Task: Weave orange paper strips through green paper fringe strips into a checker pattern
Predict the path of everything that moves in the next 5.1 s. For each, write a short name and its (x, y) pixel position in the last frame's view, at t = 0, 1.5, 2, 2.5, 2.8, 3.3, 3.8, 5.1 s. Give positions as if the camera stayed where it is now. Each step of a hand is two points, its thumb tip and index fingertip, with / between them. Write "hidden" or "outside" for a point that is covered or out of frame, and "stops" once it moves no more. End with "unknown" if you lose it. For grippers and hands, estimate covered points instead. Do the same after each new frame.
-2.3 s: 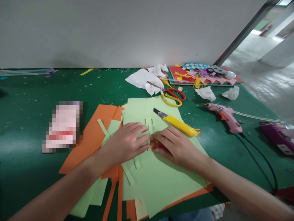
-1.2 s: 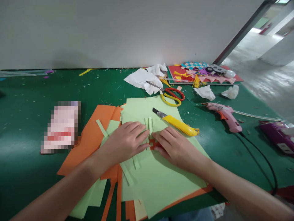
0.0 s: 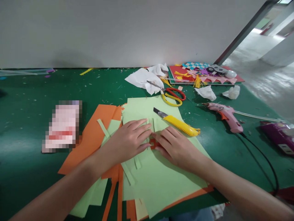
left hand: (150, 144)/(152, 132) (149, 149)/(148, 148) (148, 149)/(147, 144) (149, 152)/(148, 145) (150, 150)/(149, 144) stops
right hand: (157, 147)/(153, 138) (157, 147)/(154, 139) (156, 149)/(153, 139) (155, 153)/(158, 141) (156, 150)/(159, 141) (159, 152)/(156, 131) (157, 150)/(153, 130) (158, 148)/(151, 137)

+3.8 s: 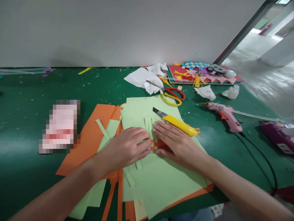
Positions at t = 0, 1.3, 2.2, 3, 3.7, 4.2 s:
right hand: (156, 150)/(153, 130) (157, 148)/(151, 137) (160, 149)/(157, 148) (158, 150)/(156, 144) (158, 150)/(154, 139) (157, 150)/(160, 139)

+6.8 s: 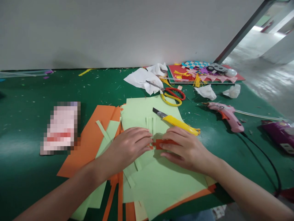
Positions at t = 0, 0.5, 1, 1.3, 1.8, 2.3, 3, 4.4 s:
left hand: (151, 147)/(154, 142) (147, 149)/(151, 143) (148, 149)/(152, 143) (148, 149)/(152, 144) (146, 151)/(149, 149) (147, 150)/(149, 149) (146, 148)/(150, 150) (149, 150)/(153, 148)
right hand: (163, 154)/(160, 148) (157, 151)/(152, 134) (157, 147)/(150, 133) (157, 146)/(151, 132) (157, 150)/(153, 149) (157, 149)/(152, 149) (158, 150)/(153, 149) (155, 150)/(152, 132)

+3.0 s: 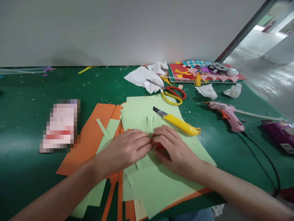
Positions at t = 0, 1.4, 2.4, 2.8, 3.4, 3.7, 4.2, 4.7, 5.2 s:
left hand: (146, 147)/(150, 149) (149, 149)/(153, 146) (150, 149)/(152, 147) (150, 149)/(152, 147) (148, 149)/(152, 148) (149, 151)/(152, 148) (144, 146)/(150, 142) (145, 152)/(149, 151) (148, 149)/(154, 145)
right hand: (159, 149)/(153, 148) (155, 149)/(152, 131) (155, 149)/(151, 131) (155, 149)/(151, 131) (155, 149)/(151, 131) (156, 149)/(152, 130) (156, 150)/(152, 137) (154, 150)/(151, 140) (157, 144)/(151, 140)

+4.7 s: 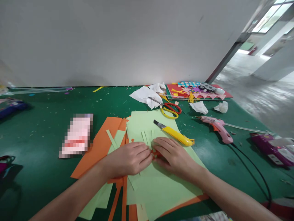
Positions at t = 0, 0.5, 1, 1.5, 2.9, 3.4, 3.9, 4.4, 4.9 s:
orange and green woven paper strips: (155, 154) (155, 151) (161, 147) (159, 147) (157, 154) (158, 159) (160, 159) stops
left hand: (148, 158)/(151, 158) (150, 155)/(155, 152) (159, 149)/(158, 153) (156, 141)/(149, 150) (162, 153)/(156, 160) (163, 162)/(164, 167) (161, 154)/(158, 169) (160, 153)/(162, 166) (158, 155)/(154, 169)
right hand: (155, 158)/(153, 148) (158, 152)/(152, 148) (163, 147)/(170, 158) (164, 148)/(166, 162) (163, 151)/(168, 165) (161, 157)/(159, 156) (162, 152)/(158, 151) (163, 155)/(157, 150) (162, 153)/(158, 154)

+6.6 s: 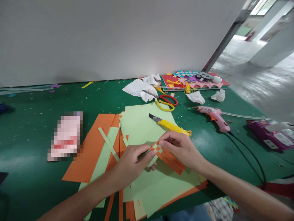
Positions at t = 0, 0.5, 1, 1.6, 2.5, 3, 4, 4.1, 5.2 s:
orange and green woven paper strips: (158, 151) (154, 144) (154, 143) (154, 144) (154, 145) (154, 145) (154, 149) stops
left hand: (156, 150)/(151, 165) (151, 145)/(147, 158) (151, 143)/(150, 157) (154, 145)/(154, 161) (154, 146)/(154, 161) (156, 150)/(154, 161) (157, 149)/(154, 161) (157, 149)/(156, 160) (157, 149)/(156, 159)
right hand: (159, 142)/(158, 146) (156, 145)/(164, 151) (157, 144)/(164, 151) (156, 147)/(166, 152) (156, 145)/(164, 151) (157, 145)/(165, 151) (161, 144)/(160, 148) (160, 146)/(156, 147) (161, 147)/(156, 148)

